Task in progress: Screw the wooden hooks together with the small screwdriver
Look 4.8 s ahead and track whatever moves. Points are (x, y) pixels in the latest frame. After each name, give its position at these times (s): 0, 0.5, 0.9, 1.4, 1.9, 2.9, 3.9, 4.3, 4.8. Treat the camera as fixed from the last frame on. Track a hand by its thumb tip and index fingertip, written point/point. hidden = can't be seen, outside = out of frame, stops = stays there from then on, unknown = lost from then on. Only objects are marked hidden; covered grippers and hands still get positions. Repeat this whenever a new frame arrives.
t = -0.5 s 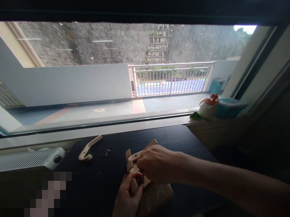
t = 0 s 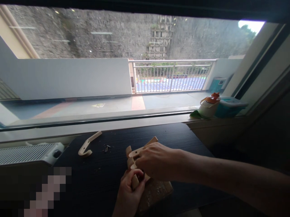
small black-handled screwdriver: hidden hidden (142, 165) (147, 165) (162, 157) (161, 159) (161, 164) (148, 168) (145, 170)
curved wooden hook: (141, 180) (141, 181) (142, 179) (144, 178) (147, 174) (148, 173) (149, 176) (146, 178) (146, 178)
left hand: (143, 179)/(143, 176) (142, 178)/(143, 177) (142, 179)/(142, 175) (140, 181)/(142, 170) (143, 178)/(144, 177) (144, 181)/(143, 176) (142, 177)/(141, 171) stops
right hand: (147, 168)/(149, 172) (146, 169)/(144, 171) (144, 169)/(149, 169) (146, 168)/(151, 167) (163, 160)/(162, 161) (162, 163)/(155, 161) (163, 164)/(167, 168) (153, 167)/(154, 171) (150, 169)/(153, 172)

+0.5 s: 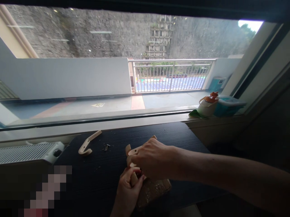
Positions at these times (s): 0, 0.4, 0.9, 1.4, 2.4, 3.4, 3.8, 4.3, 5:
small black-handled screwdriver: hidden (141, 162) (146, 162) (160, 154) (159, 157) (159, 162) (146, 165) (144, 167) hidden
curved wooden hook: (140, 178) (141, 176) (143, 175) (146, 172) (147, 171) (147, 173) (145, 175) (145, 175) (140, 177)
left hand: (141, 176)/(142, 174) (141, 176)/(141, 173) (139, 178)/(141, 168) (141, 175)/(143, 174) (143, 178)/(142, 174) (141, 175)/(140, 169) (141, 175)/(140, 170) (141, 175)/(141, 169) (140, 175)/(140, 171)
right hand: (145, 166)/(143, 168) (142, 166)/(148, 166) (144, 165)/(149, 164) (161, 157)/(160, 159) (160, 160)/(153, 159) (161, 162)/(165, 165) (151, 164)/(152, 168) (148, 166)/(151, 169) (144, 169)/(145, 171)

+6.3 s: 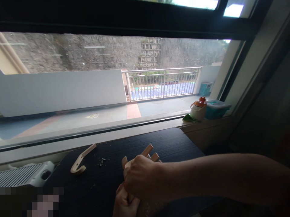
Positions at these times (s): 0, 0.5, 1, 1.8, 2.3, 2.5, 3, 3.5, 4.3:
small black-handled screwdriver: hidden hidden hidden (162, 164) (157, 193) (155, 201) (154, 203) (160, 178) (150, 203)
curved wooden hook: (131, 197) (132, 195) (133, 195) (144, 184) (147, 183) (147, 183) (145, 178) (130, 181) (116, 190)
small metal screw: hidden hidden hidden (140, 189) (143, 188) (143, 188) (141, 183) (134, 191) (121, 201)
left hand: (138, 190)/(137, 186) (142, 159)/(141, 169) (137, 192)/(137, 189) (135, 196)/(133, 184) (139, 197)/(137, 190) (139, 197)/(136, 190) (135, 194)/(129, 184) (125, 198)/(119, 193) (110, 213)/(104, 208)
right hand: (136, 188)/(139, 190) (136, 181)/(138, 183) (136, 183)/(139, 184) (167, 166)/(159, 165) (163, 194)/(158, 191) (159, 204)/(156, 203) (159, 204)/(156, 203) (159, 185)/(156, 186) (154, 204)/(148, 197)

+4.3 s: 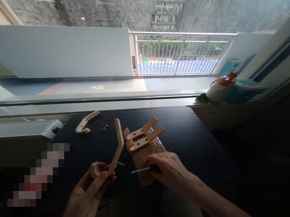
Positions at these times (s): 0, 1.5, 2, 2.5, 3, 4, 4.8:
small black-handled screwdriver: (149, 169) (172, 149) (176, 155) (175, 159) (194, 148) (199, 147) (190, 151)
curved wooden hook: (116, 154) (155, 159) (160, 160) (162, 161) (172, 153) (177, 152) (164, 156)
small metal screw: (121, 163) (151, 162) (144, 166) (138, 170) (131, 174) hidden hidden
left hand: (109, 173)/(104, 166) (143, 167)/(141, 152) (153, 165)/(155, 165) (152, 165)/(154, 169) (126, 169)/(131, 170) (131, 179)/(140, 166) (132, 178)/(134, 167)
right hand: (153, 170)/(147, 164) (163, 150)/(162, 150) (167, 155)/(165, 151) (166, 158)/(165, 152) (180, 147)/(179, 146) (183, 146)/(185, 144) (176, 150)/(175, 147)

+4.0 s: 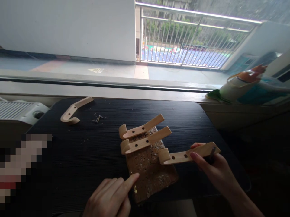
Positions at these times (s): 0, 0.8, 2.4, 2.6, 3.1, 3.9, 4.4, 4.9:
small black-handled screwdriver: (212, 156) (204, 164) (192, 175) (183, 155) (176, 158) (177, 164) (173, 162) (169, 159)
curved wooden hook: (182, 157) (168, 164) (156, 176) (154, 163) (150, 164) (148, 166) (147, 167) (150, 170)
left hand: (124, 190)/(137, 174) (126, 191)/(129, 177) unknown
right hand: (191, 152)/(192, 148) (184, 159)/(183, 154) (178, 167)/(175, 162) (173, 153)/(172, 149) (166, 153)/(167, 149) (166, 160)/(167, 155) (164, 159)/(166, 153) (163, 159)/(165, 152)

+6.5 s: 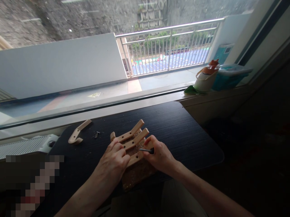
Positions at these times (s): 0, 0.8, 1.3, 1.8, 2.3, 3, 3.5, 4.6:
small black-handled screwdriver: (149, 151) (150, 150) (150, 150) (153, 147) (132, 159) (130, 161) (129, 162) (123, 162)
curved wooden hook: (135, 158) (135, 157) (134, 158) (133, 159) (131, 160) (131, 160) (131, 161) (128, 164)
left hand: (129, 158)/(128, 166) (128, 159)/(132, 162) (126, 161)/(130, 166) stops
right hand: (145, 152)/(146, 146) (144, 152)/(146, 145) (144, 152)/(146, 146) (151, 154)/(149, 138) (142, 160)/(139, 164) (140, 162)/(137, 166) (141, 162)/(137, 166) (132, 158)/(131, 162)

